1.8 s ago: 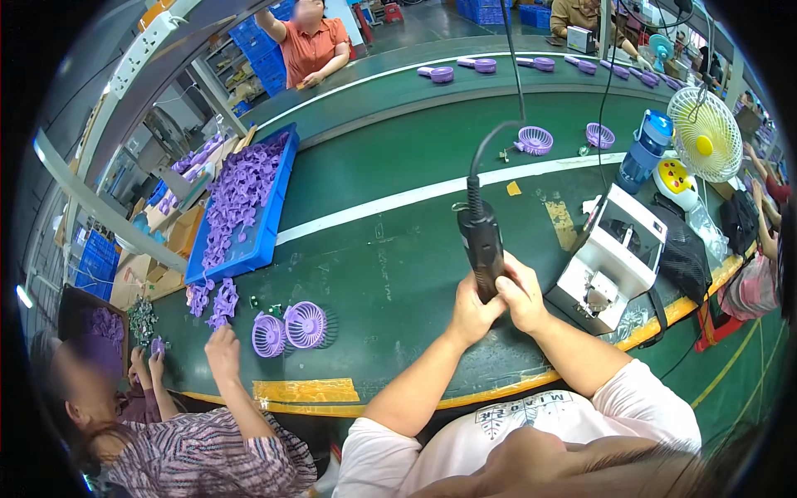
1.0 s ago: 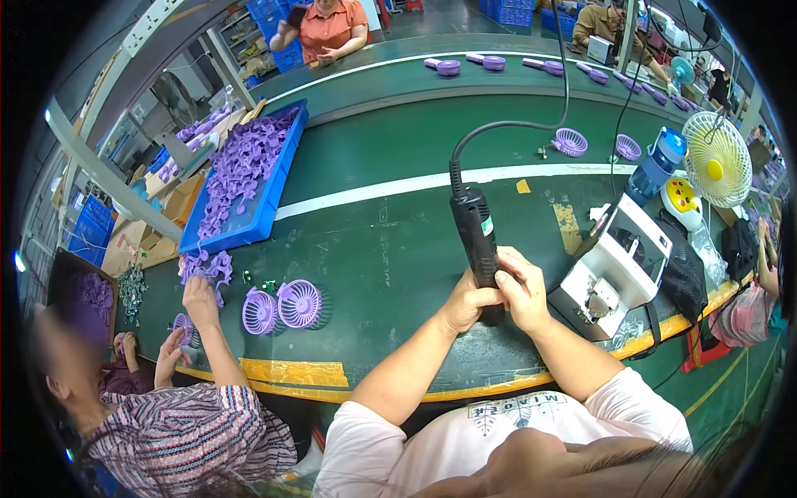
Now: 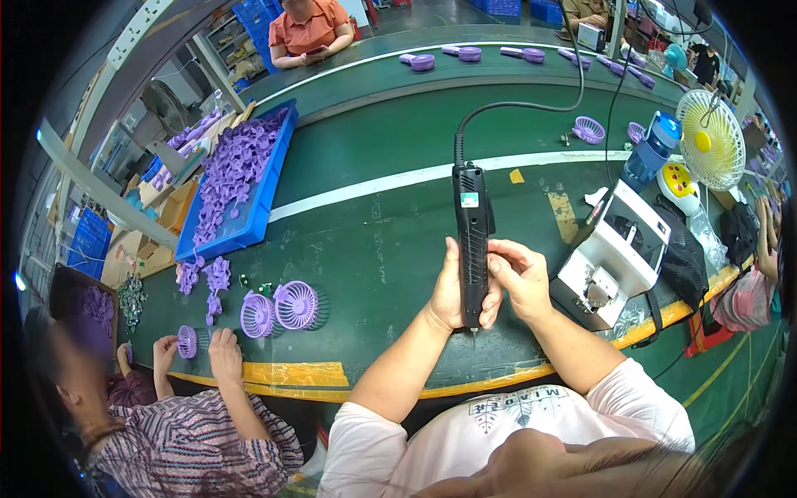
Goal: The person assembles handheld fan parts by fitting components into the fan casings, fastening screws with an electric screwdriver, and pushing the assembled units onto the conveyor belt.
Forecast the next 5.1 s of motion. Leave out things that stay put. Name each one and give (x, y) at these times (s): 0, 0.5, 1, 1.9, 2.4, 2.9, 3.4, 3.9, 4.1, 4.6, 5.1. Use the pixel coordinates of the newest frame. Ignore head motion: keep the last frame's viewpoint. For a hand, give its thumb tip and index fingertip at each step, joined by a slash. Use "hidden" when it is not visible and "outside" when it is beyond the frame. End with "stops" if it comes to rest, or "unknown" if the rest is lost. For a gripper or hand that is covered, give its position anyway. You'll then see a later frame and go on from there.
left hand: (443, 240)/(500, 266) (449, 239)/(506, 265) (457, 239)/(503, 259) (451, 238)/(498, 261) (455, 241)/(498, 259) (456, 242)/(499, 262) (456, 241)/(499, 257) (453, 240)/(490, 262) (460, 242)/(489, 265) (455, 240)/(488, 264) (447, 234)/(494, 265)

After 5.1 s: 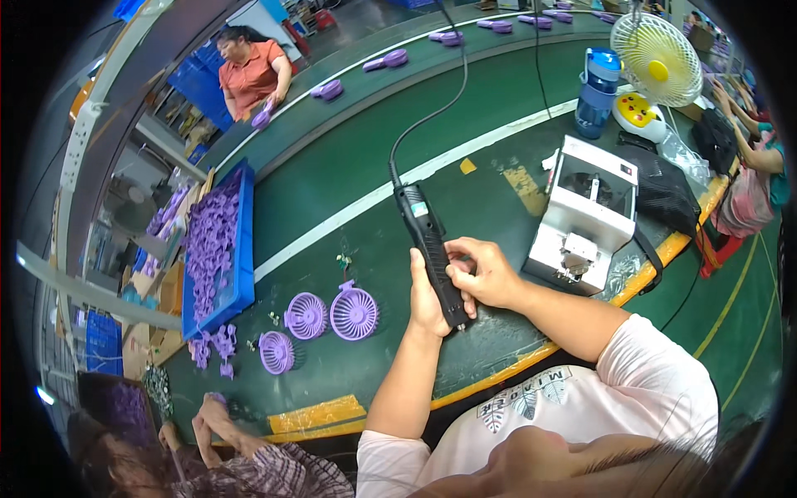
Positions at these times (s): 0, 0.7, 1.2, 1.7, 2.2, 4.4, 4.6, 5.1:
black electric screwdriver: (430, 251) (438, 248) (434, 252) (452, 249) (489, 232) (591, 281) (633, 249) (625, 241)
purple fan casing with circuit board: (354, 314) (354, 314) (354, 314) (354, 314) (357, 309) (515, 324) (516, 325) (522, 331)
left hand: (409, 252)/(464, 267) (417, 256)/(467, 264) (418, 256)/(465, 258) (444, 260)/(470, 251) (386, 306)/(363, 294) (535, 347)/(527, 342) stops
right hand: (454, 269)/(449, 250) (452, 260)/(446, 251) (449, 254)/(446, 245) (453, 255)/(445, 250) (482, 241)/(465, 229) (580, 323)/(549, 272) (637, 283)/(595, 223) (631, 269)/(593, 217)

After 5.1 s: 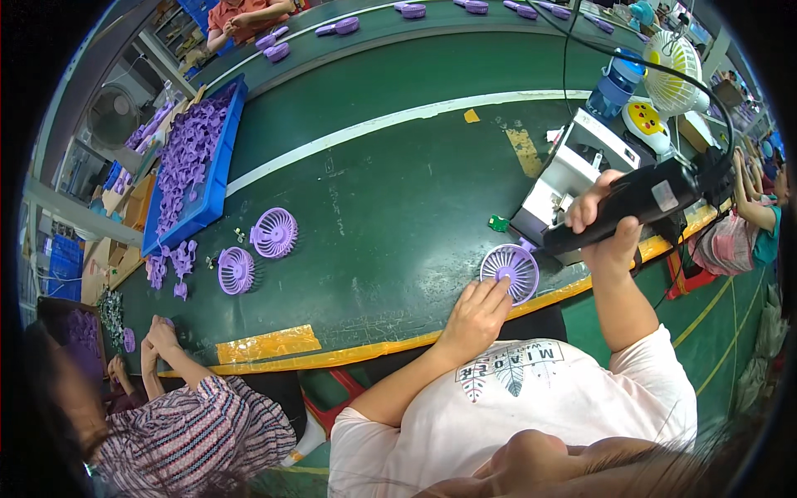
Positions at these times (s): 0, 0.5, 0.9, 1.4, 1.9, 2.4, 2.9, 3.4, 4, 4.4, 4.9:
black electric screwdriver: (628, 205) (547, 231) (566, 222) (616, 229) (644, 197) (598, 241) (586, 231) (645, 196) (553, 229) (550, 230) (558, 215)
purple fan casing with circuit board: (509, 274) (505, 276) (502, 279) (344, 101) stops
purple fan casing with circuit board: (275, 233) (275, 233) (275, 233) (280, 234) (505, 266) (506, 266) (507, 268) (510, 273) stops
left hand: (506, 308)/(506, 300) (504, 311)/(507, 301) (500, 312)/(499, 305) (317, 244)/(301, 233) (501, 302)/(501, 291) (510, 302)/(503, 295) (509, 302)/(502, 297) (501, 310)/(508, 298) stops
right hand: (632, 230)/(599, 179) (523, 279)/(505, 221) (554, 261)/(524, 208) (608, 260)/(577, 209) (642, 216)/(619, 175) (580, 278)/(559, 222) (576, 261)/(552, 213) (639, 222)/(617, 172) (526, 270)/(516, 219) (527, 273)/(511, 220) (547, 247)/(520, 202)

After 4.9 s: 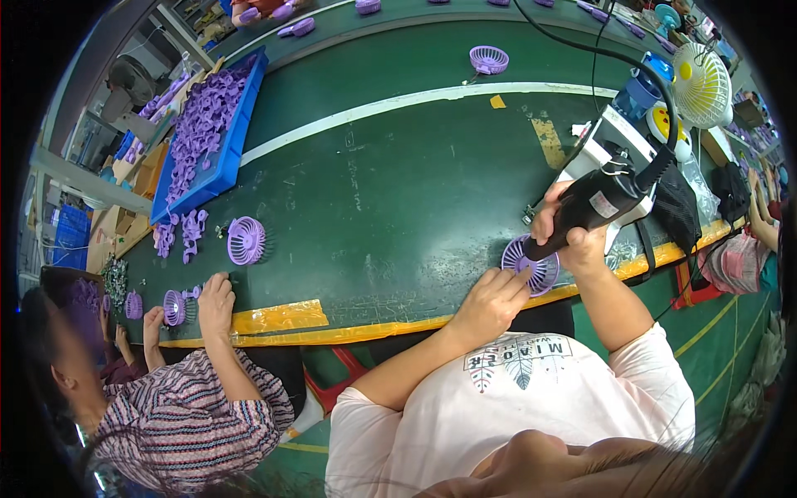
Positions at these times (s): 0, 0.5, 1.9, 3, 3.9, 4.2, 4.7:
black electric screwdriver: (585, 209) (589, 207) (666, 193) (574, 229) (654, 229) (671, 207) (622, 234)
purple fan casing with circuit board: (530, 265) (527, 264) (534, 265) (528, 266) (324, 86) stops
purple fan casing with circuit board: (245, 240) (245, 240) (245, 240) (245, 240) (355, 219) (479, 243) (526, 258)
left hand: (517, 301)/(523, 292) (518, 301)/(524, 293) (517, 300)/(522, 293) (518, 299)/(524, 291) (357, 244)/(355, 235) (476, 281)/(477, 270) (525, 293)/(517, 288)
right hand: (573, 240)/(547, 192) (580, 241)/(550, 190) (670, 208)/(653, 163) (550, 271)/(534, 213) (643, 265)/(610, 204) (666, 234)/(649, 177) (615, 267)/(588, 208)

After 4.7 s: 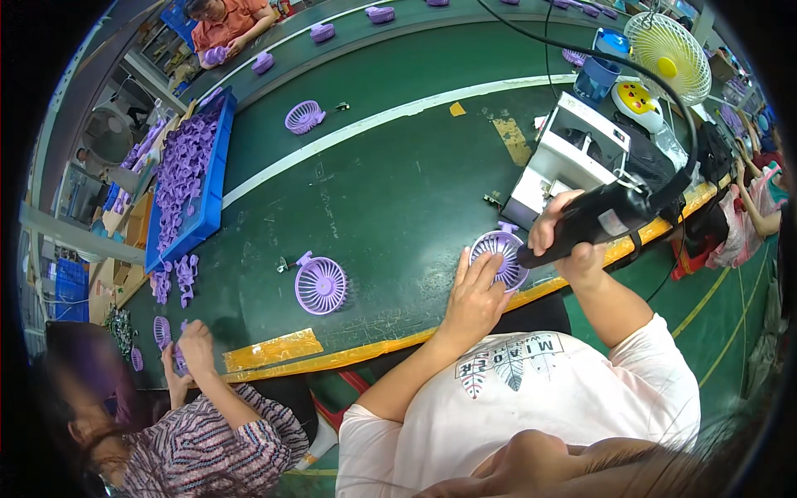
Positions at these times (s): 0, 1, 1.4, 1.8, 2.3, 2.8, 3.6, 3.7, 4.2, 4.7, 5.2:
black electric screwdriver: (589, 222) (578, 222) (571, 227) (567, 228) (588, 215) (636, 177) (555, 217) (566, 210) (656, 195) (616, 202) (563, 242)
purple fan casing with circuit board: (499, 260) (498, 261) (498, 261) (497, 260) (499, 261) (506, 265) (510, 268) (506, 273) (347, 149) stops
purple fan casing with circuit board: (320, 285) (320, 285) (320, 285) (320, 285) (320, 285) (320, 285) (320, 285) (320, 285) (326, 282) (487, 260) (487, 259)
left hand: (509, 293)/(500, 290) (511, 294)/(500, 290) (510, 295)/(500, 290) (509, 294)/(502, 286) (506, 295)/(500, 288) (498, 302)/(506, 291) (501, 304)/(505, 295) (497, 308)/(501, 300) (381, 285)/(367, 270) (492, 293)/(487, 282) (500, 293)/(491, 288)
right hand: (585, 257)/(552, 201) (566, 261)/(537, 209) (557, 265)/(529, 212) (546, 274)/(525, 221) (586, 251)/(548, 193) (634, 209)/(599, 159) (550, 255)/(518, 209) (569, 244)/(528, 192) (663, 237)/(628, 162) (636, 223)/(580, 179) (553, 290)/(522, 232)

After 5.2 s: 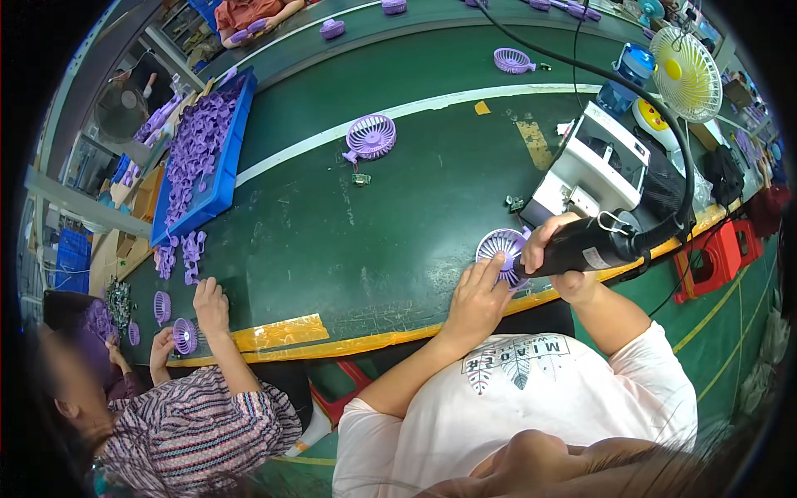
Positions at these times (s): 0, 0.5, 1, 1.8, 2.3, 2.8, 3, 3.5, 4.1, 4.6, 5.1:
black electric screwdriver: (583, 247) (628, 217) (644, 201) (562, 230) (563, 216) (526, 193) (499, 177) (497, 175) (503, 159) (497, 155) (498, 150)
purple fan casing with circuit board: (371, 137) (371, 137) (371, 137) (371, 137) (371, 137) (402, 109) (405, 77) stops
purple fan casing with circuit board: (504, 258) (507, 264) (521, 270) (519, 273) (520, 278) (344, 79) stops
left hand: (512, 294)/(503, 288) (511, 299)/(505, 290) (518, 307)/(519, 298) (517, 307)/(518, 300) (511, 306)/(511, 300) (409, 179)/(411, 141) (451, 184)/(446, 151) (454, 188)/(457, 181) (472, 200)/(471, 184) (462, 197)/(475, 193) (457, 196)/(471, 187)
right hand: (570, 293)/(543, 234) (632, 253)/(588, 189) (658, 230)/(617, 177) (553, 274)/(525, 227) (558, 253)/(526, 205) (508, 221)/(492, 182) (481, 206)/(468, 165) (471, 206)/(470, 162) (472, 192)/(475, 157) (467, 193)/(465, 160) (466, 189)/(468, 157)

